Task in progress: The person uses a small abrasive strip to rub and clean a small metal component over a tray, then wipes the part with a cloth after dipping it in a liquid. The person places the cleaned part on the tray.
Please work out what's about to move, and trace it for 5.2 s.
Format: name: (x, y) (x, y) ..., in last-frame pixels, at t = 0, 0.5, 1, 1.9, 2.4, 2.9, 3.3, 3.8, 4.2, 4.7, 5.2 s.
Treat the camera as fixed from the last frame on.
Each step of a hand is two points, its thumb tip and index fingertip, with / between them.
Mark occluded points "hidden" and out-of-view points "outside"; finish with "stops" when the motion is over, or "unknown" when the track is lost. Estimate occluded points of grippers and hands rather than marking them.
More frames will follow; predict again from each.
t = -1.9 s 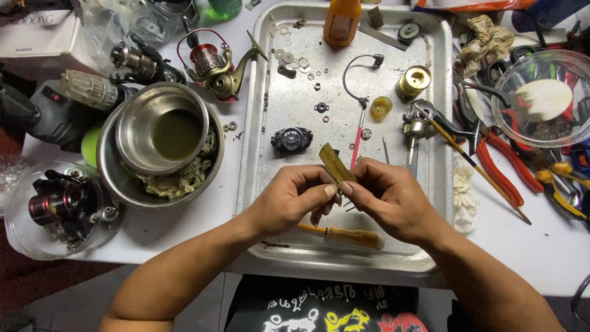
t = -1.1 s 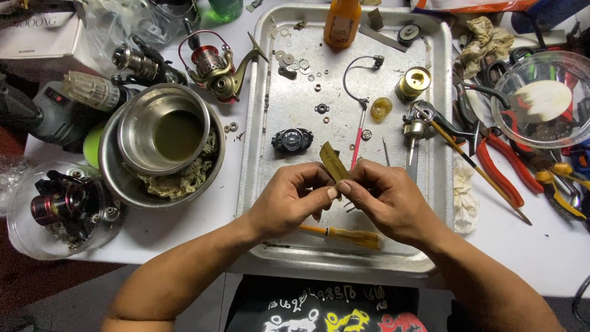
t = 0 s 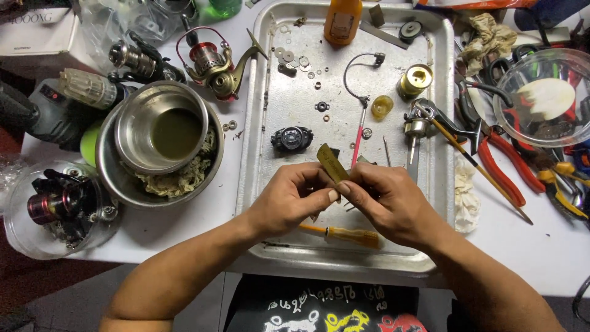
olive-yellow abrasive strip: (333, 165) (336, 162) (348, 146) (329, 214) stops
stained white cloth: (466, 196) (466, 196) (466, 196) (466, 196) (419, 215) (343, 196) (356, 190) (350, 194) (349, 182) (353, 188) (353, 189)
tiny metal reel component: (338, 194) (340, 193) (346, 196) (341, 192) (353, 205) hidden hidden hidden hidden hidden hidden
left hand: (340, 192)/(337, 198) (339, 193)/(338, 198) (340, 199)/(340, 205) (336, 197)/(336, 200) (348, 212)/(351, 214) (334, 199)/(338, 199) (344, 201)/(348, 188) (344, 192)/(343, 201) (345, 192)/(334, 192) (348, 202)/(346, 183) (341, 194)/(340, 181)
right hand: (342, 182)/(352, 199) (343, 179)/(352, 198) (354, 163)/(362, 185) (469, 214)/(472, 192) (431, 233)/(420, 227) (348, 200)/(358, 204) (359, 183)/(359, 196) (353, 192)/(356, 203) (354, 191)/(354, 188) (358, 189)/(357, 218) (364, 179)/(356, 215)

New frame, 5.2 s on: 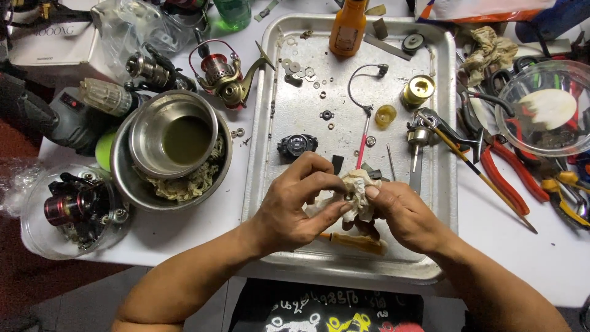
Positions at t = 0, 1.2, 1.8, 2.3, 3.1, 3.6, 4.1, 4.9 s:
left hand: (345, 200)/(344, 188) (180, 140)/(178, 136) (185, 140)/(181, 134) (180, 133)/(179, 123) (178, 143)/(175, 138) (161, 134)/(156, 136) (180, 143)/(173, 133) (187, 137)/(176, 129)
right hand: (367, 186)/(359, 221) (381, 184)/(372, 214) (379, 182)/(370, 213) (387, 182)/(377, 212) stops

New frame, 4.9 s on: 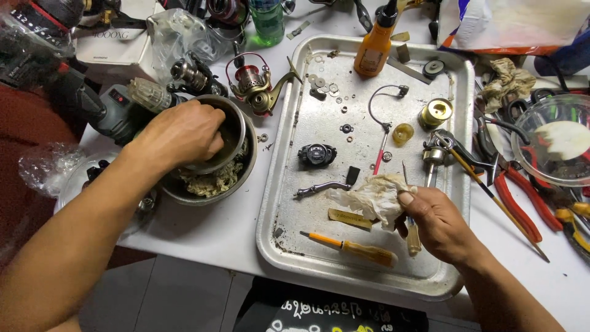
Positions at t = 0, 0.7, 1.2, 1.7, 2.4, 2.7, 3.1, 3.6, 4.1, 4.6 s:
stained white cloth: (372, 198) (369, 200) (367, 200) (383, 195) (379, 200) (383, 200) (377, 229) (377, 229) (376, 230) (369, 220)
tiny metal reel component: hidden (209, 122) (252, 126) hidden hidden hidden hidden hidden hidden hidden
left hand: (217, 137)/(207, 129) (206, 127)/(204, 122) (249, 128)/(247, 135) (377, 188)/(378, 186) (371, 207)/(380, 195) (370, 218)/(374, 189) (371, 221)/(367, 223) (383, 224)/(359, 224) (381, 222)/(361, 225) (378, 212)/(361, 220)
right hand: (406, 194)/(392, 222) (383, 200)/(394, 217) (383, 202)/(381, 210) (401, 204)/(379, 188) (381, 199)/(378, 204) (386, 199)/(390, 213) (384, 202)/(390, 225) (383, 205)/(388, 226) (383, 211)/(388, 231) (382, 202)/(382, 219)

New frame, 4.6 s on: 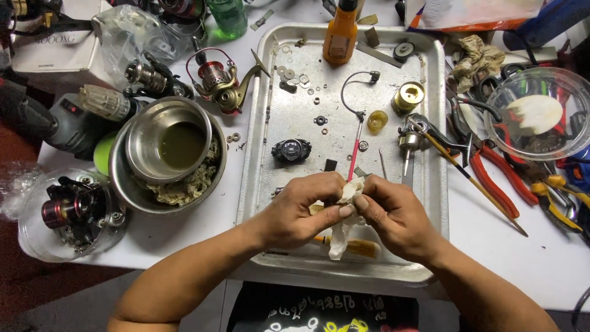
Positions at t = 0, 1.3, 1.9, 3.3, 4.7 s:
stained white cloth: (346, 215) (353, 205) (363, 210) (349, 209) (415, 227)
left hand: (352, 207)/(337, 217) (340, 194)/(338, 178) (348, 202)/(346, 197) (338, 204)/(335, 212) (348, 240)/(362, 194)
right hand: (358, 195)/(360, 211) (367, 184)/(356, 196) (367, 187)/(356, 197) (348, 207)/(346, 204) (436, 226)/(436, 213)

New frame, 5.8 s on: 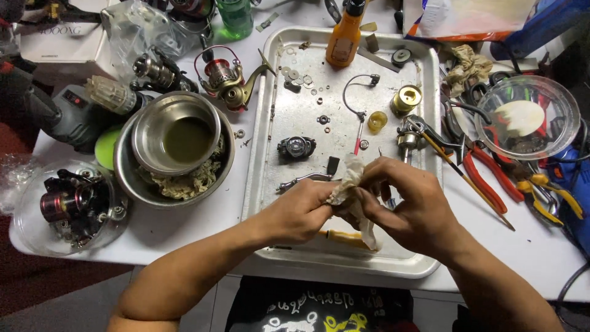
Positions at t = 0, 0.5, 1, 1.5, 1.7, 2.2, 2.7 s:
stained white cloth: (353, 196) (491, 227) (410, 215) (497, 240) (485, 239) (473, 235) (465, 233)
left hand: (342, 206)/(368, 211) (311, 178)/(311, 129) (296, 172)/(305, 120) (302, 177)/(304, 120) stops
right hand: (355, 197)/(360, 190) (510, 222)/(514, 217) (422, 222)/(428, 213) (516, 231)/(522, 234) (501, 223)/(505, 225) (474, 222)/(479, 220) (466, 224)/(468, 218)

